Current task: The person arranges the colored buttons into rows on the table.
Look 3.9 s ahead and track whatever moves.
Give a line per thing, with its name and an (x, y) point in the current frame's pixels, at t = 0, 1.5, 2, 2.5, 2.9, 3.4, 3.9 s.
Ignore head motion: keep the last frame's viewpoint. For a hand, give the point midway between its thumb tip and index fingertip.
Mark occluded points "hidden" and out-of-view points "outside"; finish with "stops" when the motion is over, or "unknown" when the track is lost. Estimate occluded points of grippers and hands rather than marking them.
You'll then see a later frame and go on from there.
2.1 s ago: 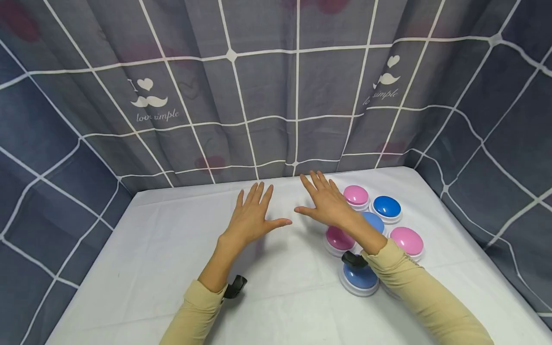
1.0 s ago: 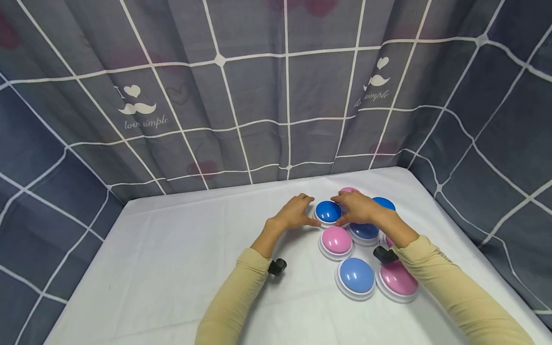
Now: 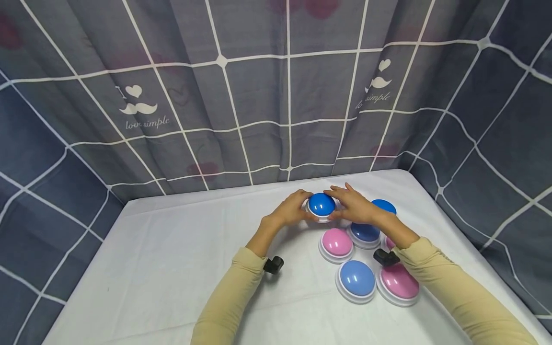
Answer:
dark blue push button: (321, 206) (189, 249) (186, 253) (178, 259) stops
left hand: (315, 208) (184, 253) (183, 258) (194, 242) (255, 220) (313, 233) (323, 243)
right hand: (325, 206) (196, 249) (195, 253) (202, 242) (267, 216) (334, 234) (338, 244)

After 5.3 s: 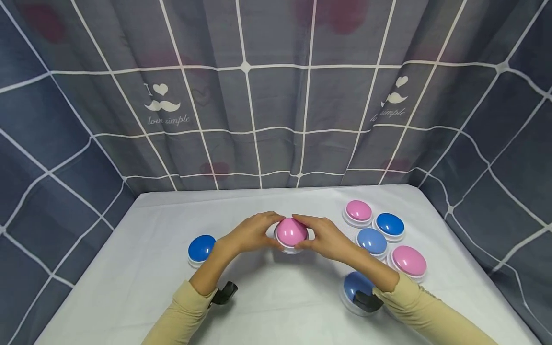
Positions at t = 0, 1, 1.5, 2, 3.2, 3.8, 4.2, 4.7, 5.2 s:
pink push button: (291, 233) (232, 245) (233, 245) (238, 242) stops
left hand: (283, 237) (225, 251) (225, 250) (257, 235) (337, 267) (343, 274) (343, 276) (348, 283) (353, 291)
right hand: (293, 233) (233, 243) (235, 244) (271, 225) (361, 260) (359, 276) (359, 277) (357, 292) (359, 295)

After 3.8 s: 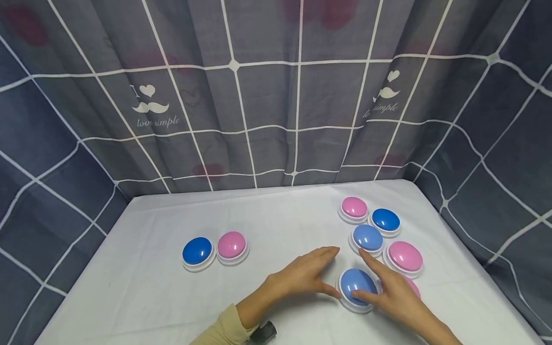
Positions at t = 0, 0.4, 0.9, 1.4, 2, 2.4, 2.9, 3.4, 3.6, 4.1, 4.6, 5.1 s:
light blue push button: (357, 287) (357, 287) (355, 287) (355, 289) (348, 282) (333, 266) (312, 251) (291, 243) (287, 240) (276, 238) (271, 238) (268, 238)
left hand: (340, 273) (340, 274) (345, 282) (350, 289) (343, 282) (327, 266) (306, 253) (286, 245) (283, 243) (273, 241) (266, 241) (263, 241)
right hand: (355, 274) (356, 276) (354, 290) (356, 294) (350, 284) (336, 267) (317, 254) (297, 245) (294, 243) (283, 240) (275, 240) (272, 241)

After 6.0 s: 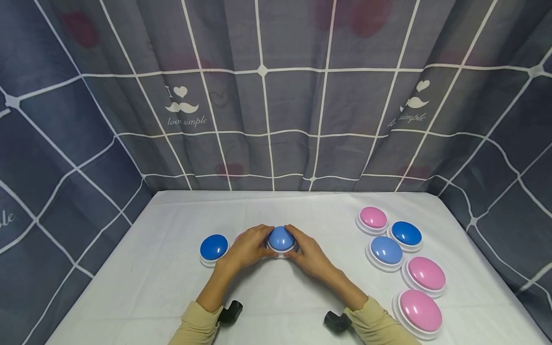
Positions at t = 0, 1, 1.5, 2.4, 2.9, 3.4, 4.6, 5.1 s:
left hand: (275, 245) (275, 243) (281, 238) (351, 257) (386, 286) (398, 298) (406, 312) (412, 315)
right hand: (283, 242) (285, 240) (297, 231) (371, 246) (419, 278) (433, 300) (427, 317) (427, 318)

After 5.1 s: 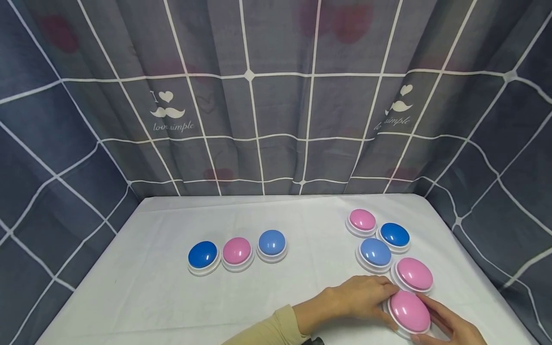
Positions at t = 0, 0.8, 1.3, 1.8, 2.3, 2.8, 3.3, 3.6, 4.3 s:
pink push button: (409, 312) (399, 298) (387, 284) (371, 273) (356, 260) (337, 250) (326, 244) (319, 241) (315, 240)
left hand: (401, 315) (391, 302) (378, 287) (364, 275) (349, 263) (332, 255) (320, 250) (314, 246) (309, 243)
right hand: (415, 318) (406, 304) (396, 290) (380, 278) (364, 264) (344, 254) (333, 248) (326, 245) (322, 243)

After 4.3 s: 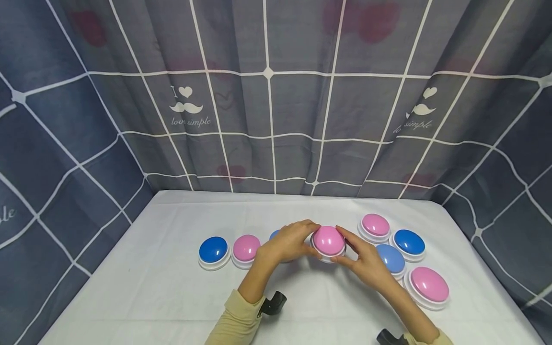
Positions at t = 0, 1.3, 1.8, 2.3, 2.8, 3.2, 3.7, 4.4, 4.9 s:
pink push button: (329, 242) (317, 245) (317, 245) stops
left hand: (321, 245) (309, 249) (309, 249) (308, 247) (323, 240) (355, 249) (373, 261) (390, 260) (388, 262)
right hand: (334, 246) (320, 248) (320, 248) (321, 248) (348, 230) (387, 234) (408, 255) (407, 266) (403, 266)

